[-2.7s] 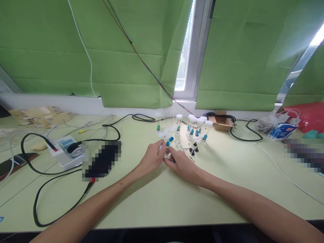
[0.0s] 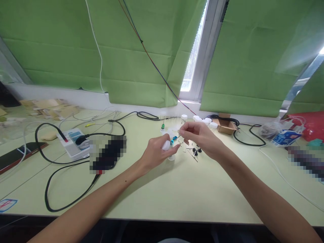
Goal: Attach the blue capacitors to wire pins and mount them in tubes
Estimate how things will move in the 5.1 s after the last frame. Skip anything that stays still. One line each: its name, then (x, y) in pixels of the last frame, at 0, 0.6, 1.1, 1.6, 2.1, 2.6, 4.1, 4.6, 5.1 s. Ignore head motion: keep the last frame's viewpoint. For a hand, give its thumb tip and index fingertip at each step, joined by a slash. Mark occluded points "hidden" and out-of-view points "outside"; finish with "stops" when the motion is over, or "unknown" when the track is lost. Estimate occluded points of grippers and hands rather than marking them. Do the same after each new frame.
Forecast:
clear tube with blue capacitor inside: (171, 155) (172, 156) (170, 153) (171, 152) (171, 150) (172, 150) (173, 150) (178, 147) (184, 129)
white tube cap: (166, 145) (167, 146) (164, 142) (163, 140) (164, 138) (163, 140) hidden (174, 133) (184, 118)
thin metal wire pin: (177, 137) (171, 142) hidden hidden hidden hidden hidden hidden hidden
left hand: (178, 146)/(168, 147) (176, 146)/(166, 149) (170, 139)/(165, 145) (166, 138)/(162, 144) (165, 136)/(162, 143) (164, 135)/(161, 142) (166, 136)/(162, 143) (170, 134)/(170, 129) (172, 139)/(172, 139)
right hand: (179, 132)/(183, 137) (171, 142)/(175, 145) (173, 157)/(169, 150) (169, 156)/(170, 155) (169, 154)/(170, 154) (169, 153)/(172, 152) (169, 155)/(176, 155) (172, 143)/(173, 137) (183, 124)/(183, 118)

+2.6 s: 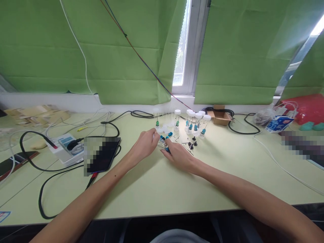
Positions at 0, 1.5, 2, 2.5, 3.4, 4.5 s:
clear tube with blue capacitor inside: (166, 146) (166, 147) (171, 144) (177, 125) (180, 126) hidden
white tube cap: (153, 138) hidden (162, 130) (176, 114) (179, 115) (181, 114)
left hand: (157, 133)/(154, 140) (159, 134)/(155, 141) (161, 131)/(162, 126) (164, 136)/(165, 136) (164, 140)/(166, 140) (157, 139)/(157, 141)
right hand: (163, 150)/(166, 149) (163, 152)/(170, 152) (164, 140)/(165, 134) (176, 120)/(176, 114) (180, 117)/(180, 115) (163, 132)/(164, 132)

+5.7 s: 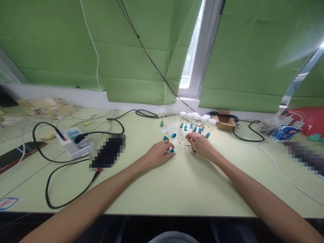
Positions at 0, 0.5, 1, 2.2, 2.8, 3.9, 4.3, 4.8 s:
right hand: (188, 139)/(185, 141) (191, 141)/(188, 144) (194, 138)/(194, 143) (194, 147)/(195, 150) (189, 142)/(188, 145) (200, 153)/(201, 155) (192, 151)/(194, 153) (196, 151)/(192, 152)

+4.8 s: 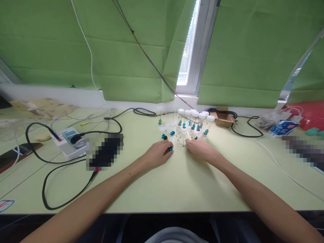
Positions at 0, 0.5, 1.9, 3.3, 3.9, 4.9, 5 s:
blue capacitor with black base: (171, 148) (170, 146) (168, 142) (173, 148) stops
left hand: (173, 150)/(173, 152) (170, 148)/(172, 145) (168, 146)/(169, 143) (176, 151)/(172, 146) stops
right hand: (194, 148)/(191, 149) (191, 146)/(191, 148) (174, 145)/(174, 148) (176, 142)/(176, 145) (176, 143)/(175, 145) stops

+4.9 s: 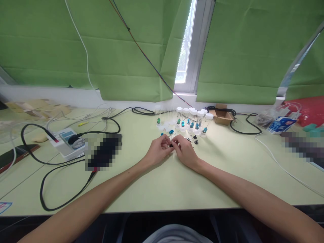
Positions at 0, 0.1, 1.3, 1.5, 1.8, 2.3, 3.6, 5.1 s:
blue capacitor with black base: (171, 146) (171, 146) (166, 143) stops
thin metal wire pin: (171, 138) (171, 138) (186, 132) (186, 131) (188, 131) hidden hidden hidden
left hand: (175, 147)/(170, 145) (175, 147)/(170, 145) (169, 145)/(170, 145) (169, 146)/(170, 144) (170, 145)/(169, 144) (170, 143)/(169, 147) (169, 146)/(169, 147) (171, 142)/(170, 144)
right hand: (174, 142)/(172, 145) (174, 142)/(172, 145) (189, 127)/(187, 129) (189, 127)/(188, 130) (190, 132)/(195, 136) (197, 141)/(200, 144) (195, 146)/(195, 148) (194, 151)/(192, 153)

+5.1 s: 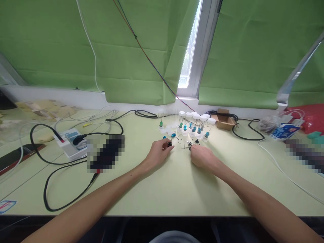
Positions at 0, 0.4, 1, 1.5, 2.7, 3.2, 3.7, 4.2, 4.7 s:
blue capacitor with black base: (170, 144) (171, 144) (174, 147) stops
thin metal wire pin: (186, 148) (178, 144) (177, 138) (175, 140) stops
left hand: (174, 145)/(173, 147) (176, 146)/(174, 147) (179, 150)/(180, 148) stops
right hand: (197, 155)/(194, 157) (178, 151)/(178, 153) (178, 144)/(178, 148) (177, 145)/(177, 148) (178, 145)/(177, 147) (178, 143)/(178, 146) (179, 144)/(175, 148) (180, 145)/(175, 148) (182, 145)/(175, 147)

